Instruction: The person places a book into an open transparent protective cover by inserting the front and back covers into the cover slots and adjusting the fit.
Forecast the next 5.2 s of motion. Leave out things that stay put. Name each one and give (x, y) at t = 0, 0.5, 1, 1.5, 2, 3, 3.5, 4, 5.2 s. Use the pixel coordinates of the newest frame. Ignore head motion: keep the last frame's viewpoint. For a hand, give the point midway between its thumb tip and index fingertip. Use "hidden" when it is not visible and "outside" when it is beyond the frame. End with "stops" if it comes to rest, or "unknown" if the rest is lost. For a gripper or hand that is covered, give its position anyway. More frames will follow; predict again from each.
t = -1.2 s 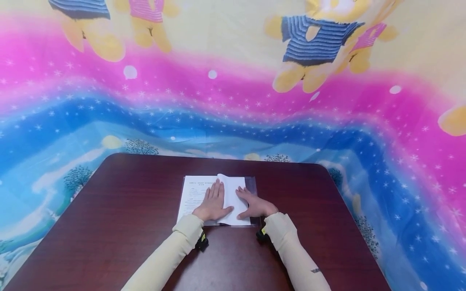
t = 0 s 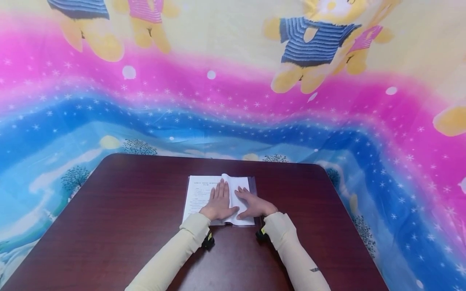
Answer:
green paperback book: (220, 200) (220, 199) (223, 199) (225, 199) (225, 199) (225, 198) (221, 198) (214, 197) (208, 199)
transparent plastic book cover: (223, 201) (223, 201) (225, 201) (225, 201) (227, 200) (227, 199) (224, 198) (217, 197) (207, 200)
left hand: (235, 195) (236, 195) (239, 195) (239, 194) (238, 191) (232, 187) (230, 187) (228, 184) (196, 196)
right hand: (238, 204) (239, 204) (240, 204) (243, 200) (264, 190) (252, 185) (247, 179) (237, 171) (219, 185)

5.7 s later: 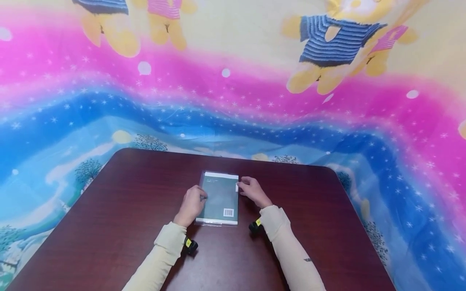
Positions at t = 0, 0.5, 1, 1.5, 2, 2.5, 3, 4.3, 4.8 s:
green paperback book: (219, 198) (219, 197) (220, 198) (222, 199) (222, 190) (225, 181) (225, 182) (232, 184) (234, 188)
transparent plastic book cover: (218, 199) (217, 198) (218, 199) (220, 200) (220, 191) (225, 182) (225, 183) (232, 184) (234, 188)
left hand: (208, 199) (209, 199) (209, 199) (217, 199) (236, 197) (231, 189) (223, 179) (220, 179) (221, 187)
right hand: (242, 181) (241, 181) (238, 182) (243, 185) (245, 176) (239, 168) (241, 175) (252, 183) (254, 183)

